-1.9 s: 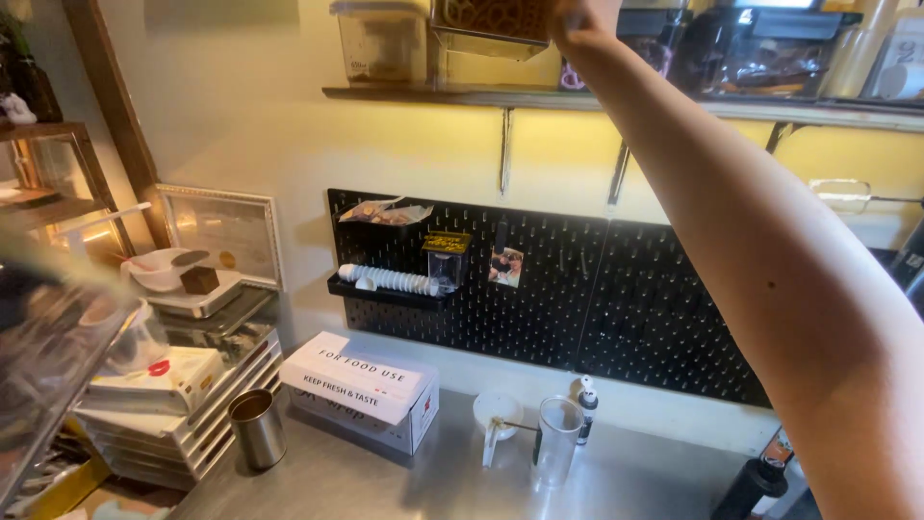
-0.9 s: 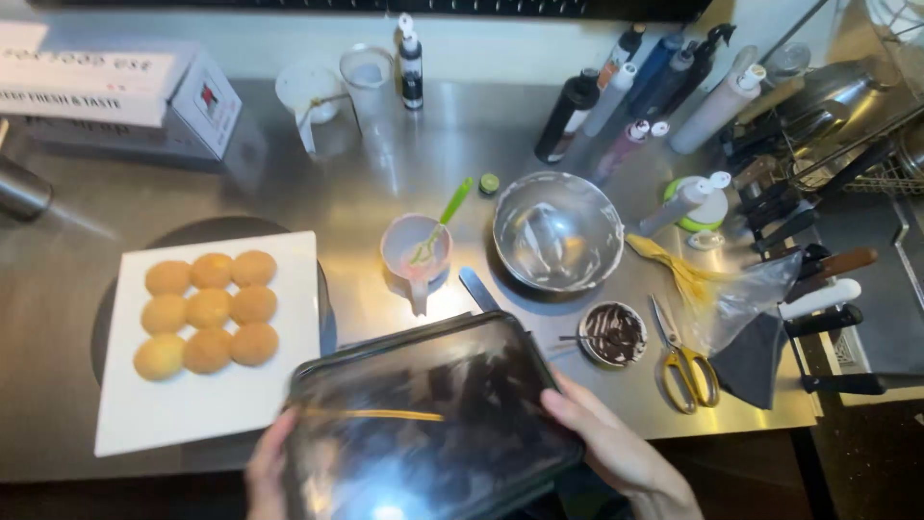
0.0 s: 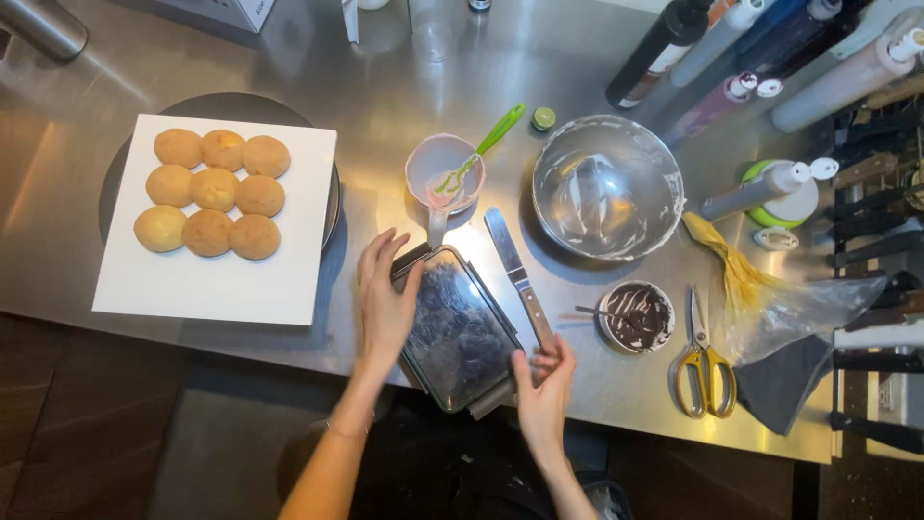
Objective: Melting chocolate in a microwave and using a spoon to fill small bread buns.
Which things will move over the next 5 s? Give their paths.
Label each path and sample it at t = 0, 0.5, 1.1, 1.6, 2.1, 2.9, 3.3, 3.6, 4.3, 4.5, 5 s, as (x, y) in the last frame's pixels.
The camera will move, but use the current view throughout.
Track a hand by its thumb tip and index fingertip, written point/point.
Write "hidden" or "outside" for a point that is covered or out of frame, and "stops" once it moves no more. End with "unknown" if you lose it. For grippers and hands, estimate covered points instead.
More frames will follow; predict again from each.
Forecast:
clear plastic chocolate container: (453, 332) (460, 296) (445, 301) (431, 305) (447, 300) stops
dark clip lid with green seal: (453, 328) (458, 289) (349, 479) (307, 336) (335, 309) stops
small white bowl of chocolate: (635, 316) (635, 316) (635, 316) (635, 316) (635, 316) (635, 316) (635, 316) (635, 316) (651, 335) (633, 326) (618, 307)
small metal spoon: (598, 312) (598, 312) (598, 312) (598, 312) (598, 312) (598, 312) (598, 303) (617, 314) (661, 342) (705, 341) (675, 319)
left hand: (417, 274)/(400, 246) (414, 289)/(406, 291) outside (355, 339)/(354, 322) (350, 344)/(341, 319) (348, 371)/(341, 352) (476, 314)/(471, 296) (524, 332)/(519, 303) (655, 376)/(635, 295) (645, 365)/(615, 290) (523, 317)/(520, 306)
right hand: (511, 355)/(542, 336) (501, 279)/(503, 282) (548, 200)/(562, 163) (478, 322)/(476, 306) (419, 303)/(442, 291) (637, 319)/(656, 316) (609, 319)/(611, 291) (603, 308)/(606, 301) (679, 358)/(675, 345) (762, 365)/(750, 354) (649, 383)/(651, 357)

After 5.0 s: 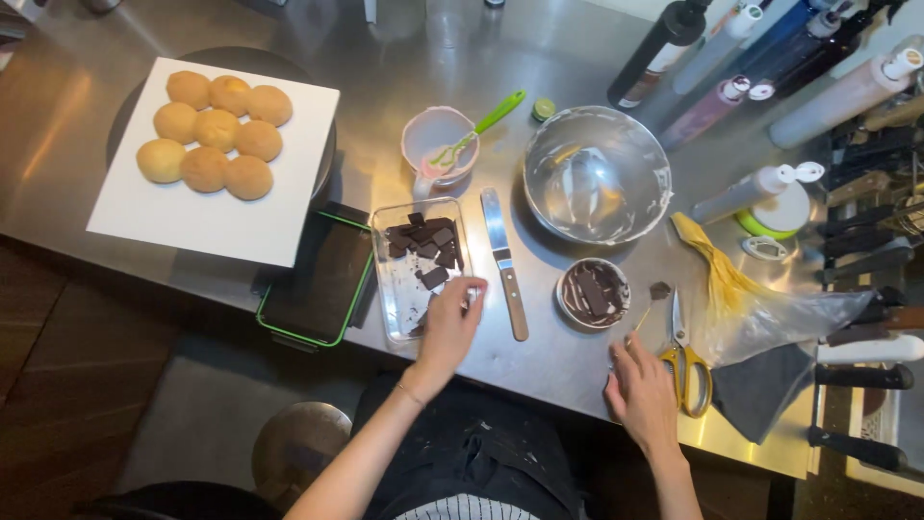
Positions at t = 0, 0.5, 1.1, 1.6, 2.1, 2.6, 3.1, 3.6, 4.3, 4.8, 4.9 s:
clear plastic chocolate container: (422, 270) (422, 270) (422, 270) (422, 270) (422, 270) (422, 270) (422, 270) (422, 270) (437, 302) (434, 297) (430, 298)
dark clip lid with green seal: (318, 280) (318, 280) (318, 280) (318, 280) (318, 280) (318, 280) (318, 280) (305, 347) (437, 295) stops
small metal spoon: (645, 313) (626, 329) stops
left hand: (490, 300)/(489, 290) (444, 251)/(432, 234) (436, 247)/(428, 237) (426, 249)/(426, 244) (423, 249)/(429, 242) (582, 294)/(588, 269) (368, 364)/(337, 328) (306, 413)/(307, 391) (392, 307)/(373, 282) (401, 297)/(372, 279) (396, 296)/(368, 277)
right hand: (614, 374)/(616, 347) (564, 342)/(564, 321) (560, 353)/(554, 332) (602, 367)/(596, 348) (648, 407)/(642, 386) (678, 396)/(671, 379) (596, 369)/(596, 350) (482, 335)/(484, 313) (480, 293)/(486, 283) (474, 291)/(496, 268) (468, 295)/(485, 277)

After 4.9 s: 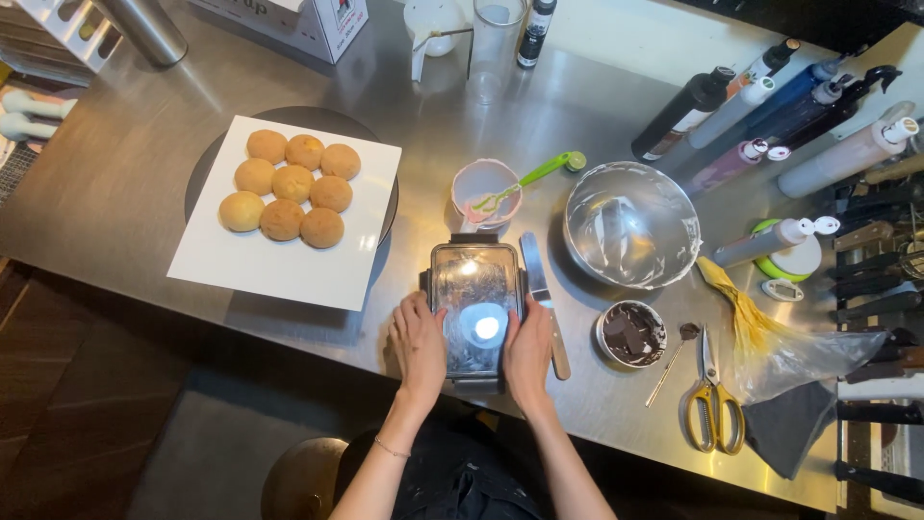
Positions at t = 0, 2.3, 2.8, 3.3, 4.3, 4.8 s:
small white bowl of chocolate: (631, 334) (631, 334) (631, 334) (577, 283) hidden hidden

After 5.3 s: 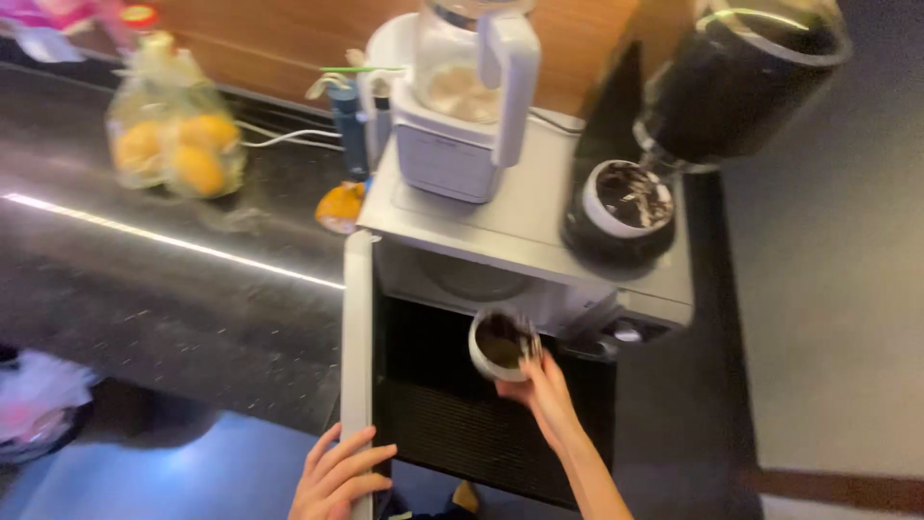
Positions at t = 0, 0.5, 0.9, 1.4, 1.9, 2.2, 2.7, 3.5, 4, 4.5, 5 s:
small white bowl of chocolate: (505, 344) (470, 264) hidden hidden hidden hidden hidden hidden hidden hidden hidden
microwave door: (360, 378) (414, 373) (507, 308) (509, 297) (494, 279) (467, 269) stops
silver microwave timer knob: (606, 348) (606, 348) (650, 356) (639, 347) (579, 304) stops
left hand: (350, 496)/(382, 483) (430, 456)/(464, 432) (606, 361)/(601, 323) (626, 312)/(621, 283) (621, 294)/(613, 266) (670, 375)/(670, 346) (675, 488)/(656, 435) (185, 482)/(178, 448) (306, 378)/(303, 366) (309, 380)/(283, 371) (293, 390)/(266, 379)
right hand: (527, 360)/(523, 349) (483, 257)/(478, 251) (618, 350)/(613, 351) (628, 349)/(607, 366) (744, 277)/(707, 311) (708, 373)/(694, 355) (660, 511)/(601, 469) outside outside outside outside

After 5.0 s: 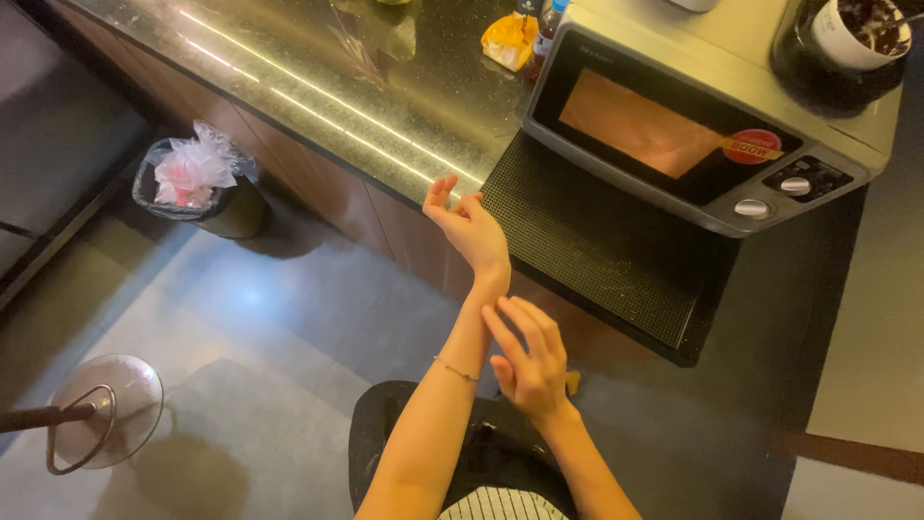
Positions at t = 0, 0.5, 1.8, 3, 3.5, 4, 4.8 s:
left hand: (464, 197)/(442, 180) (464, 197)/(441, 181) (629, 159)/(612, 134) (644, 116)/(625, 77) (625, 137)/(604, 109) (640, 145)/(654, 132) (642, 294)/(639, 287)
right hand: (490, 360)/(486, 315) (483, 359)/(476, 335) (542, 371)/(522, 315) (555, 355)/(549, 327) (571, 373)/(576, 333) (579, 342)/(552, 314) (545, 382)/(542, 370)

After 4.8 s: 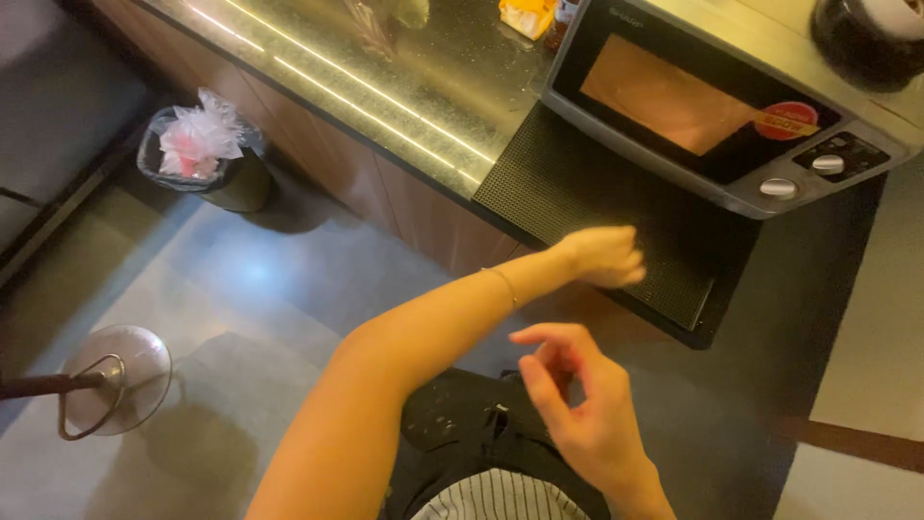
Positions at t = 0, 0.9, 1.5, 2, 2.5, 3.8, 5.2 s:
left hand: (628, 277)/(626, 269) (639, 308)/(636, 302) (657, 291)/(662, 288) (699, 295)/(698, 292) (708, 312)/(700, 305) (664, 246)/(668, 245) (670, 253)/(691, 256)
right hand: (526, 354)/(524, 343) (470, 357)/(459, 347) (482, 345)/(471, 344) (584, 340)/(567, 321) (585, 342)/(572, 337) (542, 353)/(533, 345) (596, 290)/(610, 260)

